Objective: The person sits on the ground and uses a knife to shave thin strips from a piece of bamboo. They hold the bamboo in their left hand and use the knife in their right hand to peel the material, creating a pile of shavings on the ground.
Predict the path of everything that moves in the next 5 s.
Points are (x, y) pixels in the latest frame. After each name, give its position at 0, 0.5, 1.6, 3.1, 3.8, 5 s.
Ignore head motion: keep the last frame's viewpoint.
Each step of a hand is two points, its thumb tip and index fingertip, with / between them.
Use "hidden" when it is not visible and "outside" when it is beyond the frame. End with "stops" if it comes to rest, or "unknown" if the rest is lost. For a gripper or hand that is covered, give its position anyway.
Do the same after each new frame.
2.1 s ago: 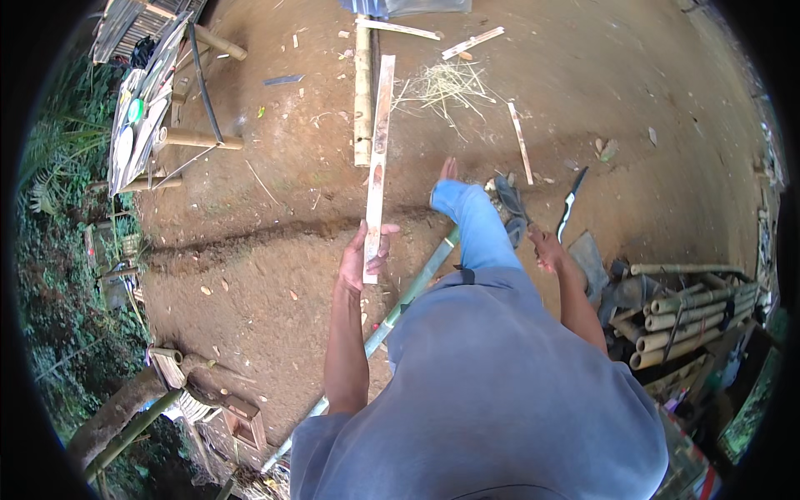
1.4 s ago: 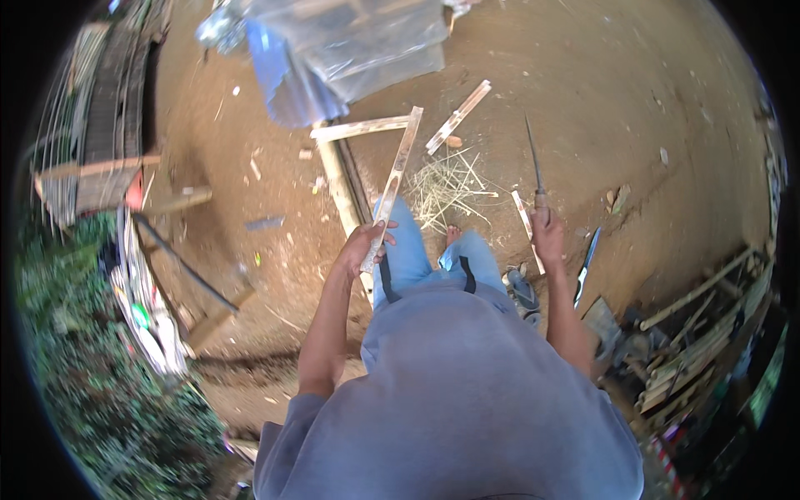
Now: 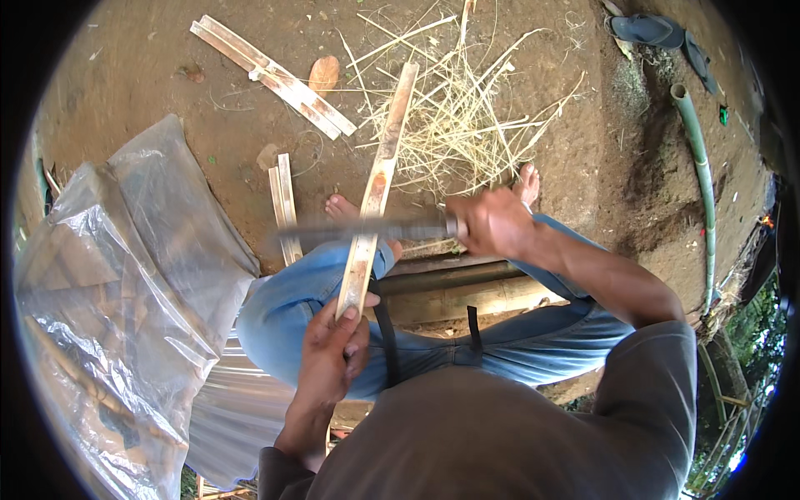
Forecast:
machete with wooden handle: (388, 230) (420, 132) (391, 195) (397, 205) (392, 218) (412, 166)
smooth flat bamboo strip: (378, 187) (378, 190) (380, 209) (377, 230) (376, 221) (377, 216)
left hand: (353, 307)/(373, 300) (344, 303)/(365, 296) (348, 310)/(358, 303) (342, 325)/(358, 318) (334, 321)/(351, 314) (334, 321)/(350, 313)
right hand: (464, 221)/(457, 213) (466, 153)/(466, 154) (448, 208)/(446, 205) (437, 210)/(438, 201) (441, 217)/(437, 205) (446, 177)/(446, 171)

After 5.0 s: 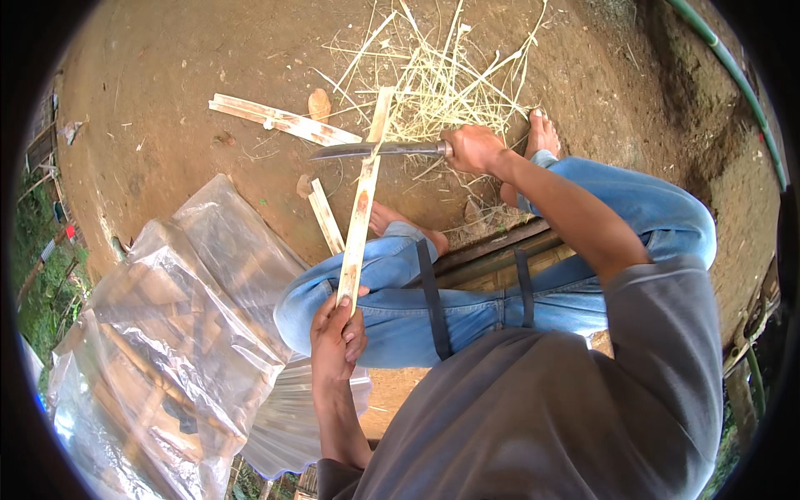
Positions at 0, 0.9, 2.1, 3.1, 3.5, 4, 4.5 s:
machete with wooden handle: (398, 149) (421, 104) (406, 118) (460, 109) (460, 109) (445, 79) (414, 148)
smooth flat bamboo strip: (365, 197) (365, 204) (367, 195) (419, 206) (403, 230) (349, 210) (317, 230)
left hand: (342, 298)/(362, 292) (346, 303)/(364, 297) (349, 298)/(366, 293) (274, 265)/(248, 240) (412, 330)/(411, 319) (310, 325)/(313, 322) (272, 306)/(262, 300)
right hand: (449, 152)/(450, 148) (453, 119)/(467, 125) (453, 124)/(460, 125) (436, 234)/(446, 245) (395, 221)/(410, 244) (489, 108)/(497, 86) (444, 163)/(453, 155)

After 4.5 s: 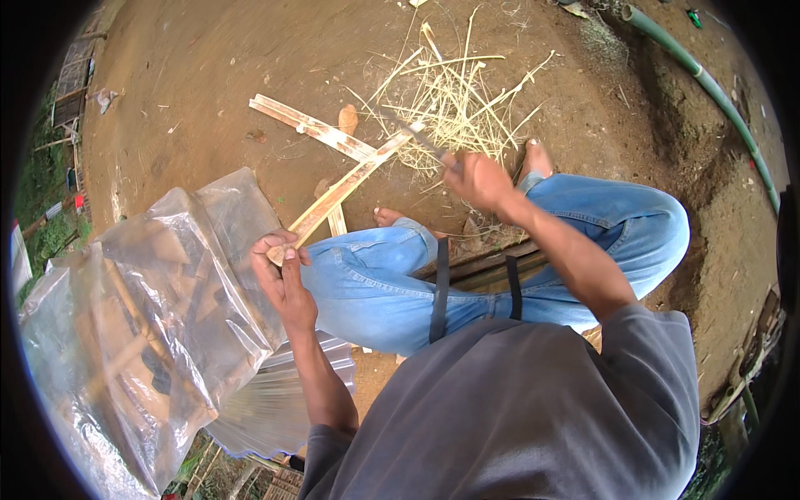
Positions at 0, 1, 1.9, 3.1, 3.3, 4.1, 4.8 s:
machete with wooden handle: (428, 145) (375, 196) (396, 177) (435, 139) (448, 136) (422, 155) (445, 133)
smooth flat bamboo strip: (342, 189) (358, 187) (367, 182) (364, 178) (357, 179) (363, 181) (356, 179)
left hand: (288, 246)/(281, 240) (307, 253)/(303, 257) (318, 268)/(314, 270) (302, 266)/(296, 269) (290, 261)/(286, 261) (298, 269)/(292, 268) (290, 262)/(282, 266)
right hand: (451, 171)/(459, 166) (433, 212)/(432, 208) (451, 201)/(451, 200) (465, 169)/(470, 169) (472, 170)/(479, 169) (452, 186)/(459, 186) (467, 164)/(475, 172)

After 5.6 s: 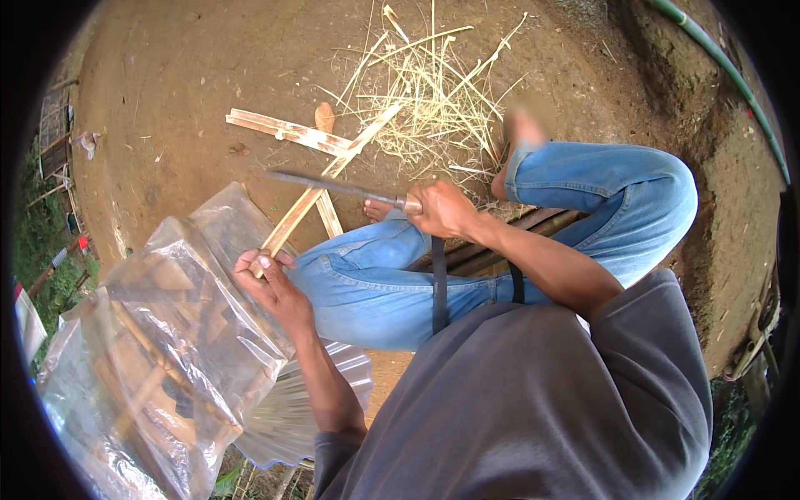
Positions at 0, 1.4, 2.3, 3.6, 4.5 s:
machete with wooden handle: (360, 191) (398, 141) (346, 192) (383, 155) (426, 126)
left hand: (260, 258)/(259, 253) (246, 241)/(245, 234) (267, 248)/(262, 248) (267, 253)/(264, 258) (269, 249)/(267, 250)
right hand: (415, 209)/(416, 202) (442, 163)/(446, 162) (414, 200)/(417, 194) (433, 180)/(434, 178) (455, 148)/(461, 149)

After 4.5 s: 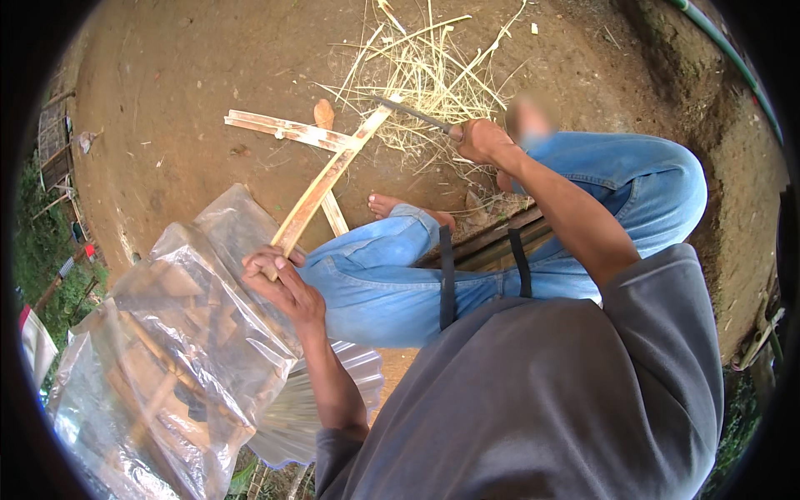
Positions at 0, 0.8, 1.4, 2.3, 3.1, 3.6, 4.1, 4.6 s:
machete with wooden handle: (428, 120) (382, 173) (473, 97) (443, 125) (456, 21) outside outside (202, 10)
smooth flat bamboo strip: (330, 176) (323, 175) (277, 266) (364, 257) (331, 217) stops
bamboo strip with protruding node: (288, 134) (288, 134) (288, 134) (288, 134) (288, 134) (286, 136) (270, 143) (282, 196)
left hand: (273, 256)/(271, 257) (268, 249)/(264, 239) (256, 354)/(244, 349) (390, 335)/(382, 332) (341, 150)/(341, 152) (356, 150)/(352, 160) (317, 159)/(318, 158) (247, 279)/(250, 273)
right hand: (459, 141)/(465, 142) (440, 183)/(445, 185) (492, 129)/(511, 122) (475, 160)/(489, 162) (465, 3)/(464, 22) outside/(488, 12) outside (223, 113)/(250, 79)

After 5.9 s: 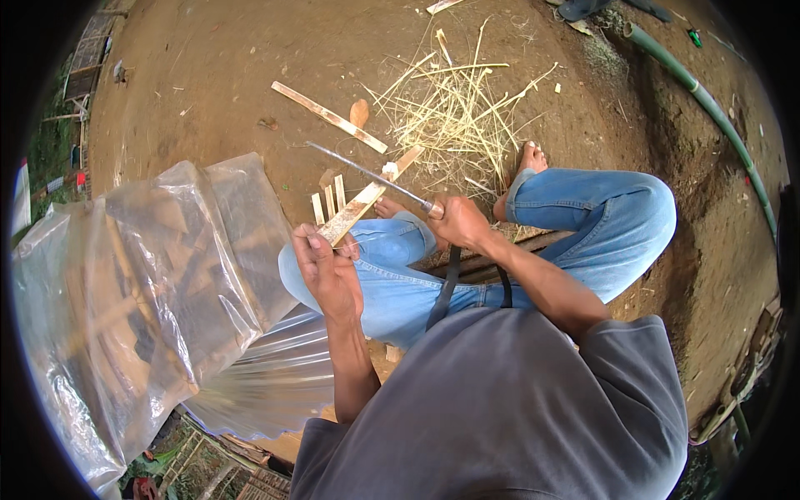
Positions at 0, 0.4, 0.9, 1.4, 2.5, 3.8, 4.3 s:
machete with wooden handle: (385, 182) (385, 177) (377, 190) (363, 192) (408, 181) (397, 184) (377, 208)
bamboo strip with protruding node: (370, 194) (368, 188) (357, 187) (363, 191) (372, 202) (355, 192) (353, 194)
left hand: (309, 234)/(319, 232) (297, 230)/(312, 217) (276, 233)/(291, 224) (291, 239)/(299, 237) (317, 260)/(317, 257) (270, 245)/(292, 232) (264, 256)/(287, 241)
right hand: (431, 217)/(437, 217) (431, 207)/(436, 203) (419, 224)/(420, 219) (422, 227)/(424, 221) (455, 205)/(457, 199) (432, 219)/(436, 217) (429, 231)/(429, 226)

